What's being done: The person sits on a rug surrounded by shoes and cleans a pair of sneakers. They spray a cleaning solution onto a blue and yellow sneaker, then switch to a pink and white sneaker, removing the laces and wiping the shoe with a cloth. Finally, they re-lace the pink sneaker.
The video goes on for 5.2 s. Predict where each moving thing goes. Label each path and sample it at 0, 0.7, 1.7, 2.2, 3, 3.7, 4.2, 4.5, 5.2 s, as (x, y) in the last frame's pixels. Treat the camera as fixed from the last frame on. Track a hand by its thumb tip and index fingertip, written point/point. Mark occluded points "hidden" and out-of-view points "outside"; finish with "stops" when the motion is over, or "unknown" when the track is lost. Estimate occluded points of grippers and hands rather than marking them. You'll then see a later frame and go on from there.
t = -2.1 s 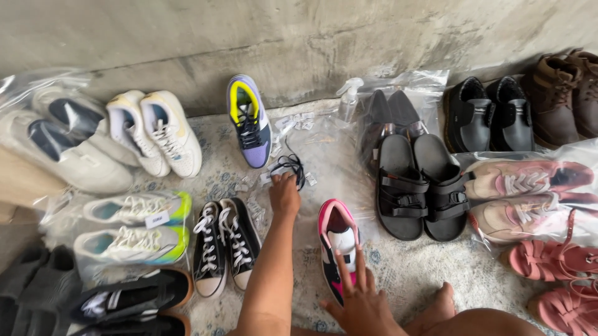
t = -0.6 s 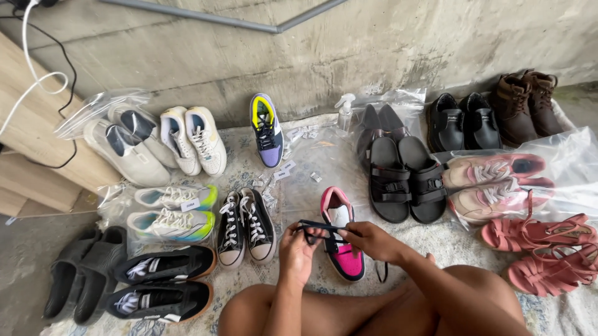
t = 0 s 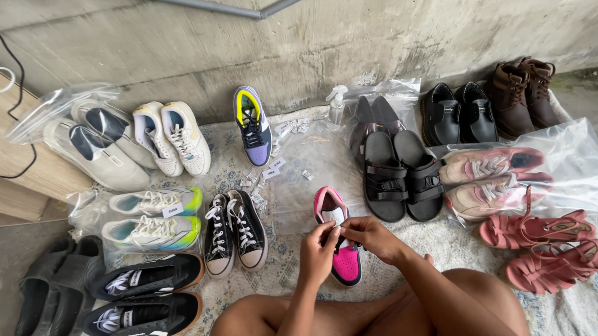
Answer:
dark navy shoelace: (337, 231) (338, 237) (341, 240) (335, 241) stops
left hand: (339, 229)/(336, 220) (338, 224)/(342, 222) (313, 221)/(323, 229) (324, 222)/(333, 231) (316, 220)/(324, 217) (329, 225)/(331, 218) (334, 229)/(334, 219) stops
right hand: (340, 231)/(337, 239) (342, 224)/(338, 232) (361, 236)/(361, 225) (345, 230)/(343, 222) (346, 240)/(347, 242) (334, 231)/(331, 226) stops

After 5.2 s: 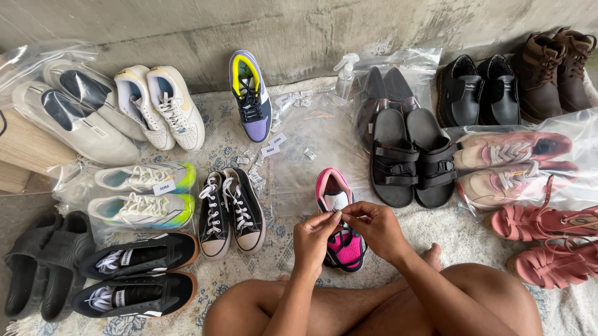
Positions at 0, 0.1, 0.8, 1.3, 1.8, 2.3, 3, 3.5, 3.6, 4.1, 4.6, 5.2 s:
dark navy shoelace: (341, 233) (341, 233) (341, 233) (341, 234) (341, 233) (342, 234) (337, 230) (335, 221) (333, 217) (342, 223) (342, 242) (338, 250)
left hand: (340, 217)/(338, 209) (340, 216)/(338, 209) (340, 217)/(339, 211) (337, 213)/(337, 212) (338, 213)/(338, 212) (340, 215)/(339, 214) (324, 208)/(326, 213) (290, 202)/(292, 207) (274, 201)/(275, 205) (274, 199)/(277, 203) (347, 227)/(342, 223) (338, 218)/(338, 219)
right hand: (343, 216)/(339, 215) (343, 216)/(341, 214) (342, 217)/(341, 217) (340, 219)/(336, 225) (341, 217)/(340, 228) (340, 221)/(336, 232) (340, 217)/(342, 234) (344, 213)/(350, 233) (348, 214)/(354, 232) (360, 216)/(363, 241) (335, 235)/(330, 234) (327, 237)/(323, 241)

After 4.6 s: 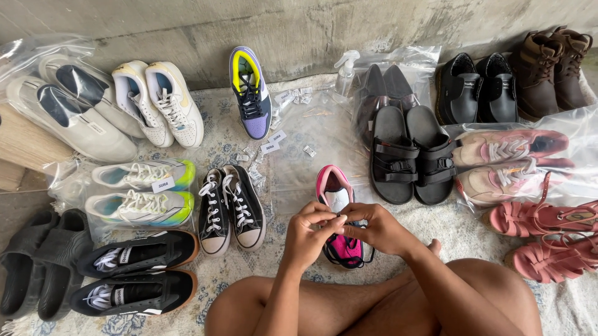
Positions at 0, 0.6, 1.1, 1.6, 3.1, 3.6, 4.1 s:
dark navy shoelace: (344, 239) (340, 246) (335, 243) (331, 233) (330, 224) (352, 247) (347, 250)
left hand: (349, 223)/(343, 220) (340, 215)/(340, 215) (336, 210)/(337, 215) (318, 201)/(316, 201) (309, 195)/(313, 198) (335, 210)/(343, 228) (328, 212)/(337, 208)
right hand: (337, 231)/(332, 230) (328, 234)/(325, 238) (332, 223)/(330, 242) (330, 219)/(331, 241) (335, 219)/(335, 240) (336, 213)/(338, 235) (328, 220)/(330, 242)

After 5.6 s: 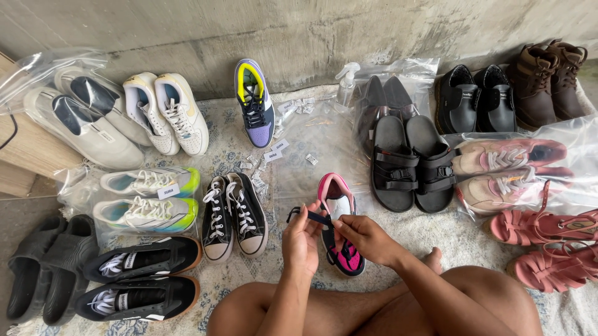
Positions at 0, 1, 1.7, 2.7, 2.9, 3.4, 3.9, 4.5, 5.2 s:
dark navy shoelace: (331, 229) (348, 254) (348, 245) (340, 239) (341, 238) (341, 240) (335, 240) (337, 224) (341, 209)
left hand: (305, 205)/(314, 203) (341, 221)/(349, 219) (352, 228)/(346, 255) (342, 215)/(349, 221) (341, 212)/(350, 217) (345, 214)/(346, 226) (340, 217)/(346, 218) (329, 207)/(338, 210) (323, 191)/(327, 187)
right hand: (335, 221)/(335, 241) (341, 226)/(336, 238) (349, 234)/(349, 247) (342, 222)/(336, 229) (343, 224)/(340, 231) (342, 224)/(342, 233) (339, 228)/(329, 228) (342, 222)/(343, 240) (350, 206)/(348, 221)

